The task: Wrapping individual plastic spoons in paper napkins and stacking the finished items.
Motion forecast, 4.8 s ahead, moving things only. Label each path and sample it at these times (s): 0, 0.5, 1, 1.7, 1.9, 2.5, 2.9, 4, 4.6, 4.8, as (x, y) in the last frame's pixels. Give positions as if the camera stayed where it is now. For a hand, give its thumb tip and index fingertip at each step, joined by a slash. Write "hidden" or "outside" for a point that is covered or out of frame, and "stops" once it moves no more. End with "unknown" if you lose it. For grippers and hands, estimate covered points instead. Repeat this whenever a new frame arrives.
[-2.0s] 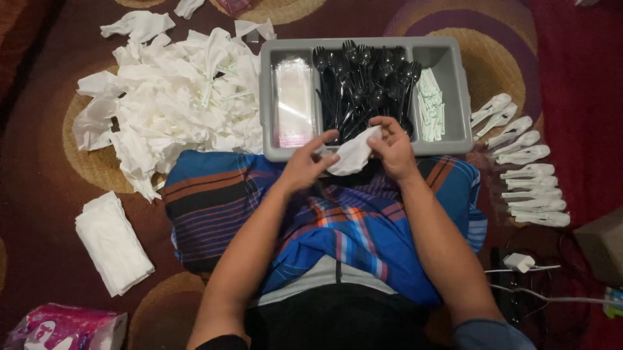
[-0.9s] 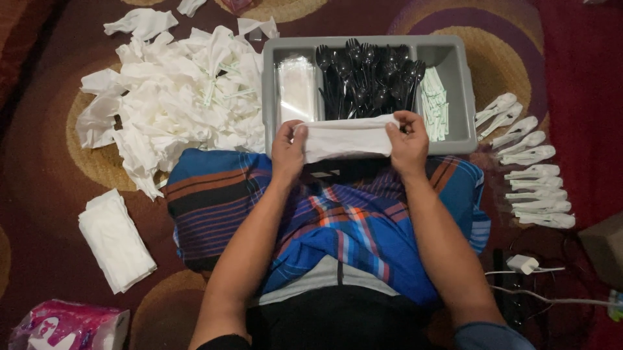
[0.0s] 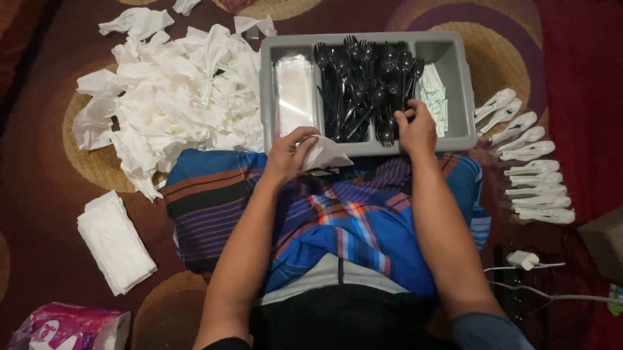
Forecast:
white paper napkin: (324, 154) (326, 157) (324, 158) (324, 159) (323, 159) (323, 159) (322, 159) (335, 155) (332, 168) (333, 167)
black plastic spork: (413, 83) (419, 82) (419, 66) (389, 93) (386, 94) (394, 96) (394, 91) (344, 166) (339, 162) (334, 160)
left hand: (314, 141)/(319, 134) (317, 142)/(321, 136) (319, 143)/(322, 136) (318, 143)/(322, 137) (318, 144)/(321, 137) (318, 144)/(322, 138) (317, 142)/(320, 137) (329, 165)/(330, 146) (331, 155)/(327, 140) (327, 148)/(324, 137)
right hand: (398, 115)/(410, 105) (421, 106)/(424, 104) (441, 99)/(443, 90) (399, 117)/(407, 111) (388, 122)/(400, 120) (398, 109)/(404, 103) (407, 101)/(413, 94) (337, 189)/(334, 129) (334, 175)/(332, 162) (331, 173)/(331, 158)

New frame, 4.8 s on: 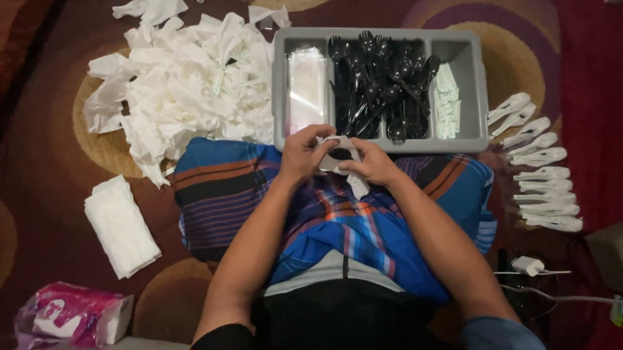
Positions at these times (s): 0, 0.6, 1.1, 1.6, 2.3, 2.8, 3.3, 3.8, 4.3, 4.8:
white paper napkin: (343, 163) (343, 165) (343, 163) (344, 164) (343, 165) (343, 163) (349, 163) (349, 148) (346, 155) (345, 159)
black plastic spork: (344, 156) (348, 159) (350, 164) (345, 162) (343, 161) (342, 159) (346, 159) (349, 164) (351, 168) (353, 173)
left hand: (338, 143)/(335, 132) (331, 160)/(333, 142) (328, 157)/(332, 141) (331, 157)/(332, 141) (327, 146)/(331, 133) (329, 144)/(332, 133) (331, 147)/(336, 137) (358, 165)/(360, 154) (339, 147)/(334, 133) (339, 148)/(335, 140)
right hand: (340, 169)/(340, 154) (339, 170)/(340, 154) (349, 155)/(346, 156) (345, 171)/(344, 150) (347, 166)/(345, 151) (346, 171)/(342, 148) (349, 165)/(344, 146) (352, 152)/(351, 135) (345, 159)/(347, 142) (343, 159)/(344, 137)

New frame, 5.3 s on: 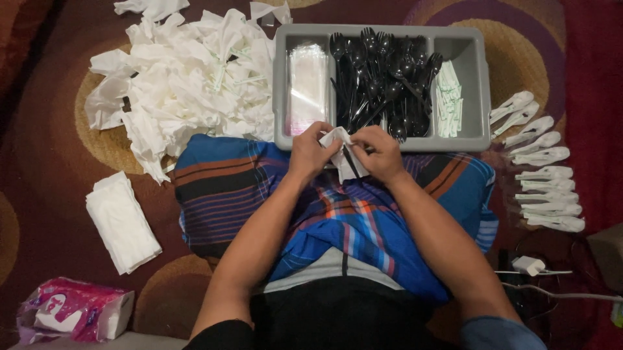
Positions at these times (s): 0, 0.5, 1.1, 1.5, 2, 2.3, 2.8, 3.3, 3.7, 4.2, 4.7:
white paper napkin: (343, 154) (337, 149) (338, 150) (342, 153) (345, 152) (346, 154) (346, 155) (343, 161) (330, 139) stops
black plastic spork: (349, 160) (343, 150) (344, 156) (347, 160) (352, 160) (351, 160) (348, 161) (344, 165) (334, 144) stops
left hand: (340, 143)/(333, 133) (337, 137)/(329, 131) (336, 137)/(329, 129) (344, 143)/(339, 134) (341, 137)/(335, 133) (345, 141)/(344, 139) (344, 142)/(349, 136) (343, 142)/(339, 137) (325, 124)/(320, 122) (317, 119)/(314, 120) (316, 117)/(313, 117)
right hand: (352, 144)/(349, 138) (344, 152)/(343, 137) (349, 151)/(350, 143) (347, 149)/(352, 140) (352, 143)/(358, 136) (351, 143)/(357, 137) (349, 145)/(355, 137) (347, 148)/(350, 141) (346, 158)/(347, 139) (347, 155)/(349, 141) (352, 154)/(354, 152)

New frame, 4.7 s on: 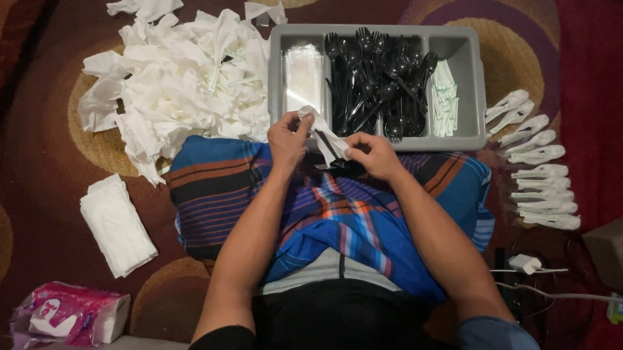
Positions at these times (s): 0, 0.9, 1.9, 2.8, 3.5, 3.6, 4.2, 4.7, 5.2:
white paper napkin: (324, 136) (323, 145) (356, 115) (357, 112) (356, 112) (357, 112) (339, 133) (330, 148) (335, 140)
black plastic spork: (326, 142) (324, 147) (354, 118) (354, 117) (353, 117) (354, 117) (338, 135) (330, 150) (335, 143)
left hand: (311, 118)/(308, 117) (319, 125)/(314, 124) (341, 141)/(338, 135) (341, 145)/(342, 139) (345, 151)/(347, 143) (345, 153)/(347, 147) (324, 121)/(322, 116) (329, 128)/(322, 123) (325, 130)/(310, 111)
right hand: (347, 154)/(349, 151) (336, 171)/(336, 121) (345, 144)/(363, 104) (348, 148)/(363, 104) (350, 141)/(360, 106) (349, 142)/(361, 105) (341, 158)/(342, 122) (338, 169)/(327, 136) (344, 163)/(335, 130)

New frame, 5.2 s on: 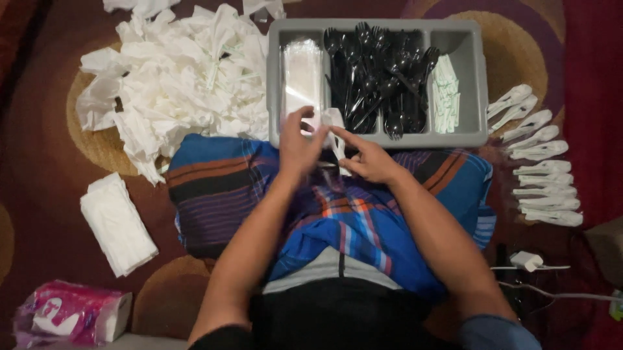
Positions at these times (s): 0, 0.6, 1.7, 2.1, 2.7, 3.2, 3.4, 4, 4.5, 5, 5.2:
white paper napkin: (336, 139) (367, 117) (372, 112) (387, 106) (528, 109) (560, 102) (556, 101) (539, 98) (356, 127) (342, 132) (347, 137)
black plastic spork: (336, 142) (365, 120) (371, 115) (387, 108) (526, 109) (558, 103) (554, 102) (536, 100) (354, 131) (341, 136) (346, 139)
paper-wrapped toothpick: hidden hidden hidden hidden hidden hidden hidden (466, 77) (341, 148) (330, 153) (338, 158)
left hand: (327, 129)/(311, 109) (360, 301)/(378, 305) (251, 123)/(250, 120) (270, 125)/(270, 119) (416, 134)/(416, 131) (452, 78)/(444, 82) (447, 83)/(439, 88) (444, 79)/(443, 85) (339, 158)/(337, 150) (327, 162)/(324, 155) (333, 165)/(331, 156)
right hand: (346, 161)/(336, 129) (362, 144)/(372, 103) (366, 137)/(378, 99) (379, 129)/(398, 90) (509, 115)/(546, 106) (540, 105)/(579, 103) (535, 104)/(572, 101) (514, 106)/(557, 100) (348, 158)/(362, 120) (335, 163)/(344, 126) (336, 160)/(350, 125)

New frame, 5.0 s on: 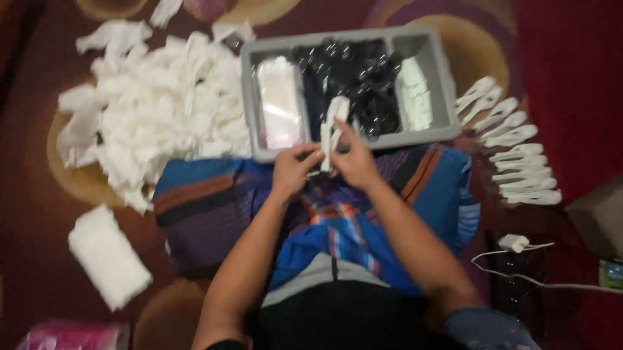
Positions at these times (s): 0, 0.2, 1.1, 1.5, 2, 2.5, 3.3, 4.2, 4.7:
white paper napkin: (335, 126) (340, 131) (335, 130) (375, 111) (383, 108) (373, 113) (360, 114) (367, 110) (364, 109)
black plastic spork: (334, 130) (340, 132) (335, 133) (374, 113) (382, 111) (372, 116) (359, 117) (366, 113) (363, 112)
paper-wrapped toothpick: (325, 148) (334, 151) (331, 152) (368, 127) (375, 124) (365, 129) (354, 132) (360, 127) (356, 127)
clear plastic sleeve: hidden hidden hidden hidden (281, 103) (282, 98) (315, 125) (340, 125) (333, 135)
left hand: (323, 156)/(320, 151) (330, 158)/(327, 150) (328, 159)/(325, 152) (269, 135)/(268, 129) (279, 142)/(278, 137) (282, 123)/(283, 128) (322, 157)/(329, 142) (336, 165)/(333, 152) (340, 157)/(337, 154)
right hand: (331, 156)/(336, 121) (332, 154)/(342, 119) (334, 152)/(337, 121) (371, 127)/(386, 97) (379, 126)/(396, 98) (367, 131)/(383, 101) (358, 132)/(368, 101) (360, 127)/(375, 97) (357, 128)/(373, 96)

